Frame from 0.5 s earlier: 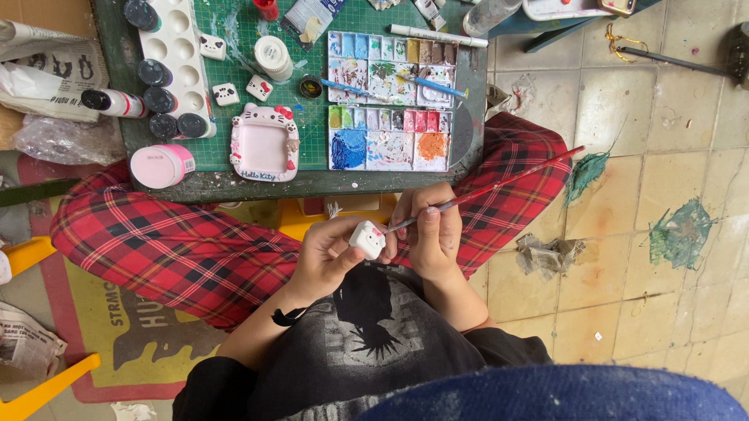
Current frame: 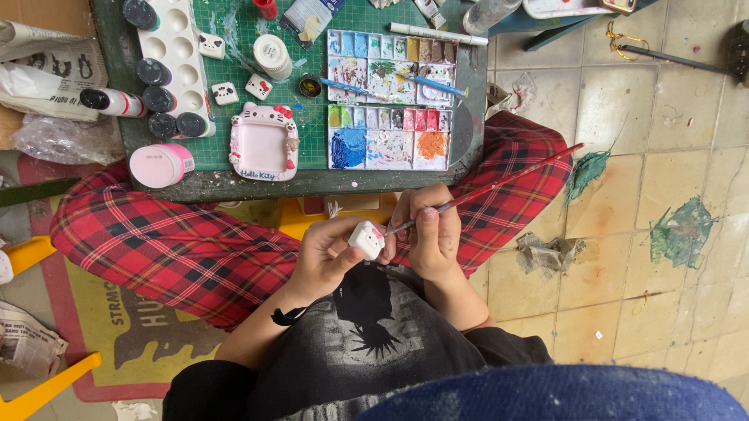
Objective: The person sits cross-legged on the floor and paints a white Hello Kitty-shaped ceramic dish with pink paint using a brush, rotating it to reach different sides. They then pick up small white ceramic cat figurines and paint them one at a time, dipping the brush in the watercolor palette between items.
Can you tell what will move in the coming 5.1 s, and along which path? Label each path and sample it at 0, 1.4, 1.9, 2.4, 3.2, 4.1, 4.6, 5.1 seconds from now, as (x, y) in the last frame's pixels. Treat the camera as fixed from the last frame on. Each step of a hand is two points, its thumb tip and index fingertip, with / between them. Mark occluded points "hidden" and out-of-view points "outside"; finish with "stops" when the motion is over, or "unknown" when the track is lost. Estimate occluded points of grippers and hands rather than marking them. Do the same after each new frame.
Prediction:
small white ceramic cat figurine with pink bow: (367, 240) (310, 200) (309, 202) (311, 203) (318, 199) (273, 191) (305, 189) (306, 191)
red-handled paintbrush: (485, 188) (473, 117) (471, 122) (467, 123) (471, 117) outside (489, 121) (480, 122)
left hand: (356, 254)/(379, 238) (297, 210)/(314, 173) (296, 212)/(315, 186) (298, 213)/(316, 188) (304, 208)/(323, 184) (260, 198)/(278, 173) (291, 196)/(306, 173) (294, 198)/(309, 176)
right hand: (429, 213)/(416, 215) (440, 113)/(444, 114) (437, 115)/(441, 114) (434, 116)/(439, 115) (443, 114)/(450, 115) outside (466, 110)/(465, 110) (447, 115)/(449, 114)

